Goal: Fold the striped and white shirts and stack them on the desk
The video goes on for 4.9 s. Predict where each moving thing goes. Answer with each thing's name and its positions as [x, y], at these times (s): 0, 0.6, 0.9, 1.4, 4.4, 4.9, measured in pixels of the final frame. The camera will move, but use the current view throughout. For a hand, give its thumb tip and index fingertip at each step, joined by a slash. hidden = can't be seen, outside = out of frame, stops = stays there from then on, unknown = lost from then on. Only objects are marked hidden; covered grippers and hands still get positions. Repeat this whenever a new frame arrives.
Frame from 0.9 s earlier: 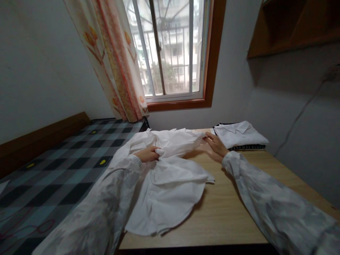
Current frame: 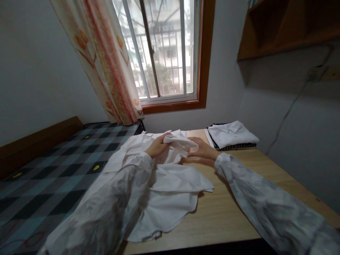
white long-sleeved shirt: [170, 177] [168, 176] [167, 177] [175, 161] [190, 151] [191, 150]
left hand: [171, 144]/[174, 142] [163, 147]/[158, 146] [149, 140]/[145, 142] [149, 146]/[140, 147] [127, 137]/[124, 137] unknown
right hand: [187, 155]/[186, 141] [188, 132]/[187, 135] [185, 139]/[190, 136] [202, 134]/[206, 133] [260, 112]/[271, 111] [251, 123]/[257, 124]

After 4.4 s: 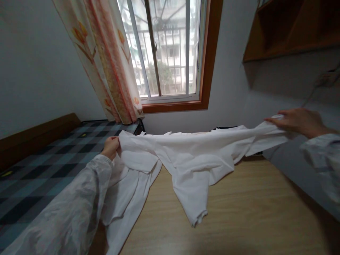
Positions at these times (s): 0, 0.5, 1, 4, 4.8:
white long-sleeved shirt: [191, 156] [193, 155] [194, 155] [208, 182] [203, 186]
right hand: [268, 118]/[280, 117] [258, 129]/[264, 130] [226, 131]/[226, 132] unknown

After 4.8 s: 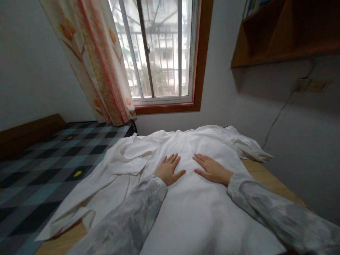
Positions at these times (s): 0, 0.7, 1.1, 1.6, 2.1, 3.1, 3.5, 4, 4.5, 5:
white long-sleeved shirt: [195, 186] [195, 174] [199, 174] [203, 176] [188, 180] [188, 183] [188, 182] [187, 182] [190, 182] [190, 181]
left hand: [186, 171]/[182, 158] [180, 161]/[176, 152] [180, 157]/[174, 148] [173, 155]/[169, 152] unknown
right hand: [196, 170]/[192, 157] [205, 157]/[202, 149] [212, 143]/[213, 135] [224, 141]/[226, 136] [200, 159]/[197, 152] [180, 149]/[182, 147] [178, 150]/[183, 151] [191, 158]/[195, 159] [206, 154]/[210, 156] [216, 165]/[221, 173]

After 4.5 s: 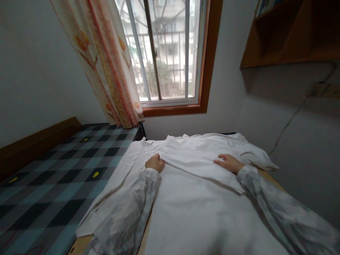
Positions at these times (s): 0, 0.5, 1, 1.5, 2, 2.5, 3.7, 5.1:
white long-sleeved shirt: [198, 187] [198, 186] [196, 184] [190, 181] [186, 180] [187, 183] [202, 185] [204, 183]
left hand: [162, 159]/[161, 160] [162, 162]/[162, 161] [167, 155]/[164, 157] [165, 153]/[164, 159] [165, 154]/[164, 159] [164, 156]/[164, 158] [168, 145]/[167, 148] [170, 146]/[168, 144]
right hand: [213, 161]/[217, 163] [222, 172]/[227, 179] [207, 165]/[214, 164] [179, 140]/[181, 143] [171, 137]/[171, 138] [172, 153]/[169, 147] [235, 182]/[239, 185] [229, 190]/[228, 177]

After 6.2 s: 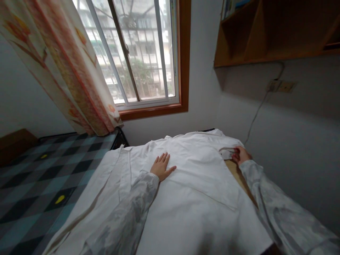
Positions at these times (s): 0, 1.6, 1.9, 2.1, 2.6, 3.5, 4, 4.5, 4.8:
white long-sleeved shirt: [190, 186] [190, 194] [188, 195] [186, 194] [186, 193] [184, 195] stops
left hand: [175, 167]/[171, 155] [177, 166]/[177, 162] [169, 172]/[164, 174] [158, 175]/[152, 173] [162, 179]/[163, 173] [163, 184]/[161, 185] [164, 179]/[162, 182] [157, 192]/[153, 187] [155, 194]/[153, 189]

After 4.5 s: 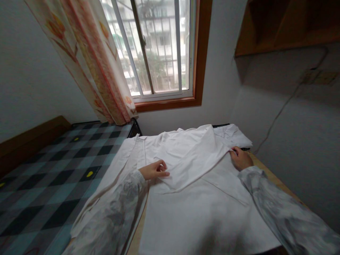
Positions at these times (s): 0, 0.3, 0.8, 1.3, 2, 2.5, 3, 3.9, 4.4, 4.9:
white long-sleeved shirt: [192, 183] [193, 183] [190, 182] [184, 178] [182, 181] [179, 176] [181, 177] [184, 179] [184, 177] [181, 173]
left hand: [169, 176]/[165, 171] [167, 178]/[165, 174] [162, 150]/[156, 150] [148, 143]/[147, 145] [149, 154]/[147, 154] [158, 136]/[156, 138] unknown
right hand: [230, 151]/[230, 151] [230, 151]/[230, 152] [219, 142]/[222, 143] [208, 135]/[208, 135] [203, 146]/[207, 148] [193, 135]/[194, 134] unknown

